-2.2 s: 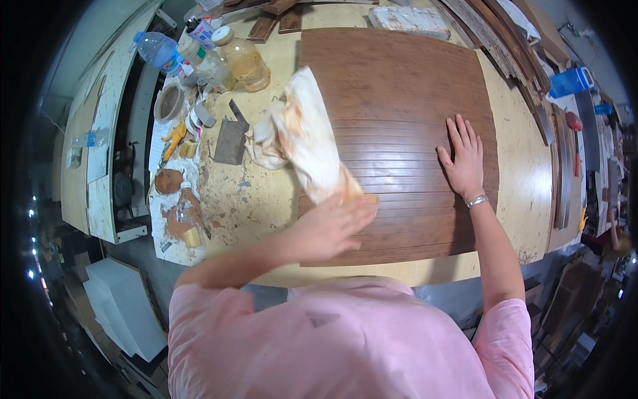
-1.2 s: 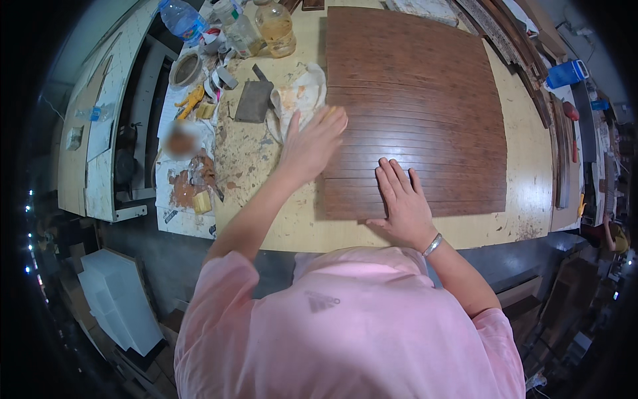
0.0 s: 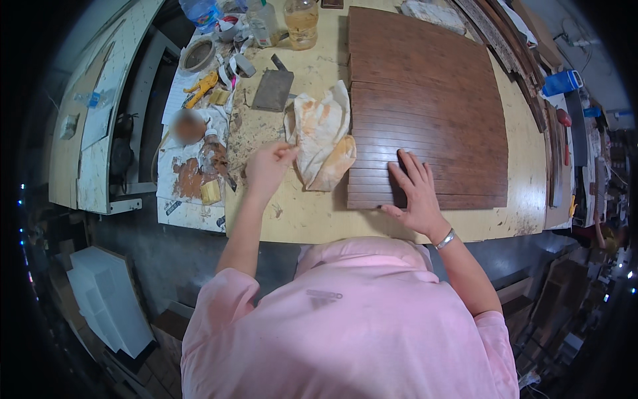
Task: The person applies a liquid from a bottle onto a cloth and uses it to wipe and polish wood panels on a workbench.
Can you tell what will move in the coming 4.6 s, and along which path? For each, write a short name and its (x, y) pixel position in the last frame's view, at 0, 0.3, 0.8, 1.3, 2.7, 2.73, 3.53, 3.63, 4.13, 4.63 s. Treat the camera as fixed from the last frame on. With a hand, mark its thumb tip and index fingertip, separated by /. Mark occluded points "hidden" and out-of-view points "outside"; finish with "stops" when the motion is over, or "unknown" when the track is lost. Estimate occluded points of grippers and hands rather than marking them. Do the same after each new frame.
stained white cloth: (322, 135) (317, 128) (293, 127) (342, 126) (313, 115) (316, 117) (315, 119) (313, 126) (307, 127) (306, 127)
left hand: (294, 152)/(288, 150) (298, 135)/(298, 136) (265, 132)/(268, 129) (305, 151)/(302, 129) (272, 98)/(270, 94) (284, 101)/(282, 94) (296, 106)/(301, 94) (293, 105)/(297, 94) (282, 107)/(288, 90) (272, 114)/(281, 92)
right hand: (388, 203)/(394, 163) (337, 169)/(332, 141) (333, 113)/(322, 122) (400, 111)/(387, 109) (368, 76)/(366, 85) (368, 73)/(367, 84) (342, 73)/(342, 64) (332, 98)/(330, 81) (324, 125)/(317, 100) (335, 119)/(333, 117)

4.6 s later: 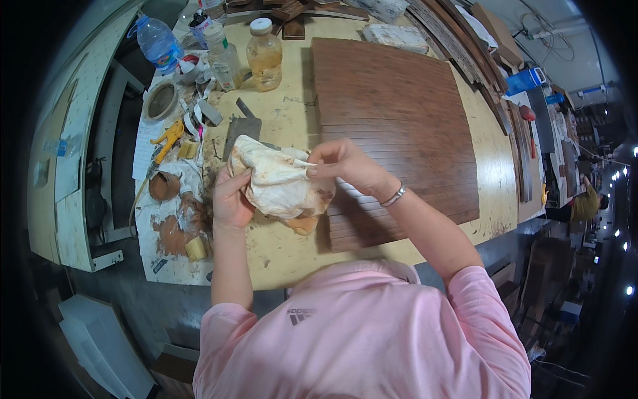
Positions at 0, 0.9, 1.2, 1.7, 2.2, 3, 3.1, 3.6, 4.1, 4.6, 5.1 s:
stained white cloth: (282, 184) (285, 160) (279, 153) (284, 152) (287, 153) (278, 153) (277, 155) (278, 161) (306, 165) (302, 78) (310, 75)
white-capped bottle of amber liquid: (264, 58) (264, 58) (264, 57) (293, 59) (320, 61) (289, 57) (254, 56) (277, 62) stops
left hand: (246, 172)/(252, 147) (262, 143)/(268, 135) (261, 138)/(264, 128) (265, 133)/(254, 117) (269, 134)/(262, 114) (259, 139)/(253, 117) (258, 141)/(251, 120) (322, 150)/(329, 121) (358, 161)/(371, 151) (356, 78)/(354, 72) (371, 72)/(376, 62)
right hand: (311, 173)/(308, 170) (310, 83)/(305, 82) (252, 56)/(259, 45) (273, 93)/(271, 88) (294, 99)/(299, 97) (261, 80)/(261, 74) (247, 68)/(251, 58) (339, 66)/(349, 47) (426, 132)/(436, 114) (424, 133)/(436, 114) unknown

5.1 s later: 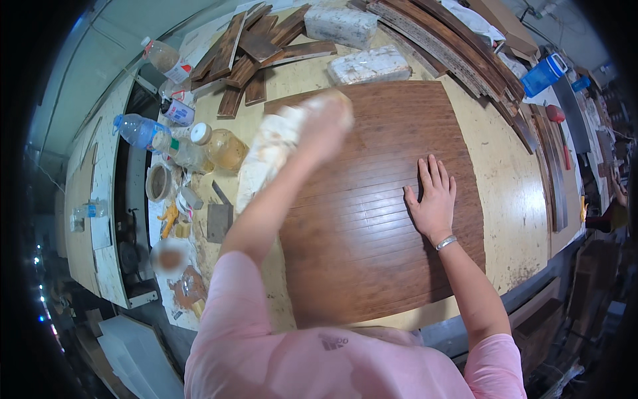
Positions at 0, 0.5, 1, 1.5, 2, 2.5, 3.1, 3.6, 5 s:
stained white cloth: (274, 145) (317, 168) (294, 176) (288, 233) (259, 243) (271, 277) (385, 260) (419, 213) (397, 78)
left hand: (341, 124)/(348, 108) (389, 188)/(394, 176) (353, 203)/(363, 181) (332, 280)/(351, 262) (295, 286)/(304, 265) (308, 305)/(321, 290) (441, 282)/(455, 264) (460, 231)/(471, 215) (433, 84)/(428, 74)

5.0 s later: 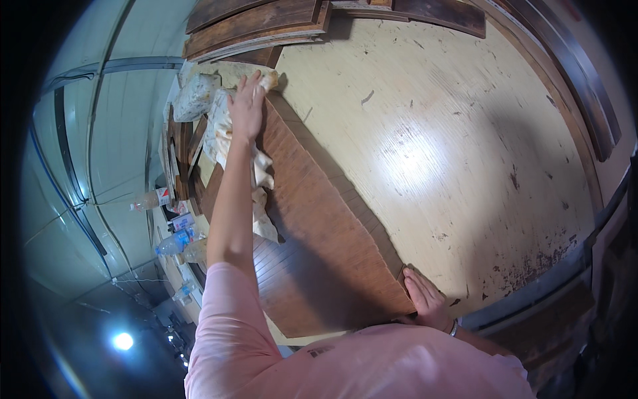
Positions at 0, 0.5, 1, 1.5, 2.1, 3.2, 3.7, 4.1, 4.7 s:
stained white cloth: (225, 135) (237, 149) (273, 168) (335, 209) (354, 212) (282, 293) (274, 272) (253, 219) (273, 265)
left hand: (265, 89)/(263, 75) (293, 111)/(305, 109) (351, 203)/(369, 185) (391, 297)/(417, 290) (399, 301)/(416, 291) (266, 318)/(261, 308) (251, 265)/(246, 256) (199, 212)/(198, 208) (255, 263)/(250, 252)
right hand: (396, 309)/(408, 277) (395, 310)/(410, 276) (392, 313)/(410, 273) (400, 303)/(412, 266) (401, 292)/(416, 260) (349, 319)/(311, 293) (353, 315)/(320, 286) (358, 317)/(329, 285) (362, 317)/(333, 284)

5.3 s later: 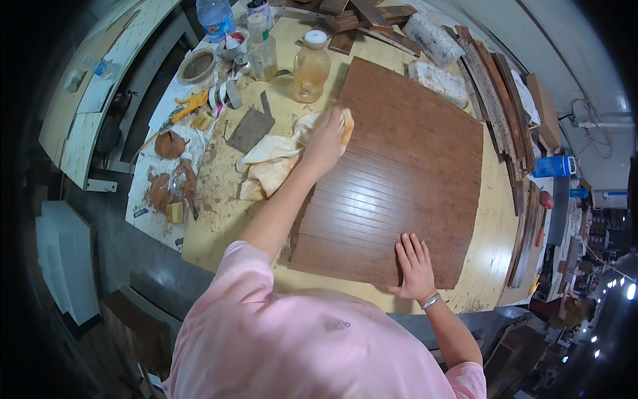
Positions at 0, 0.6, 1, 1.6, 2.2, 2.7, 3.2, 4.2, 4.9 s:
stained white cloth: (281, 158) (269, 167) (272, 190) (287, 179) (285, 102) (287, 118) stops
left hand: (338, 127)/(338, 108) (317, 133)/(321, 127) (298, 230)/(314, 218) (277, 199)/(281, 177) (283, 118)/(281, 89) (319, 196)/(323, 183) (329, 253)/(343, 220) (300, 237)/(290, 208) (298, 254)/(285, 223)
right hand: (384, 285)/(400, 243) (387, 282)/(403, 240) (386, 282)/(403, 239) (379, 283)/(397, 256) (387, 295)/(390, 287) (383, 293)/(387, 285) (382, 284)/(391, 278) (456, 266)/(457, 249) (453, 276)/(455, 262)

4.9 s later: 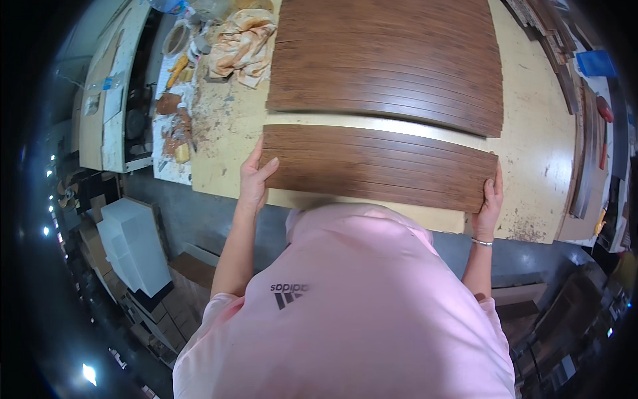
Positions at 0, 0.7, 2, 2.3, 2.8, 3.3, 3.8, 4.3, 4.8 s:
bunch of brown wooden slats: (381, 167) (382, 153) (373, 145) stops
dark wooden slat with holes: hidden hidden (370, 173) (367, 182) (387, 145) (393, 156) (405, 139) (456, 73) (495, 79)
small yellow sponge block: (181, 153) (181, 153) (176, 149) (179, 129) (238, 99) (248, 59) (330, 83) (409, 178) (375, 208)
left hand: (279, 161)/(266, 135) (279, 145)/(269, 121) (173, 155)/(170, 151) (172, 140)/(174, 129) (231, 117)/(220, 87) (257, 79)/(232, 54) (331, 119)/(313, 83) (393, 181)/(406, 155) (367, 207)/(383, 191)
right hand: (490, 178)/(493, 160) (505, 171)/(496, 151) (414, 190)/(414, 180) (401, 202)/(404, 193) (418, 203)/(425, 217) (423, 215)/(423, 224) (433, 208)/(429, 213) (476, 131)/(465, 127) (520, 78)/(507, 69)

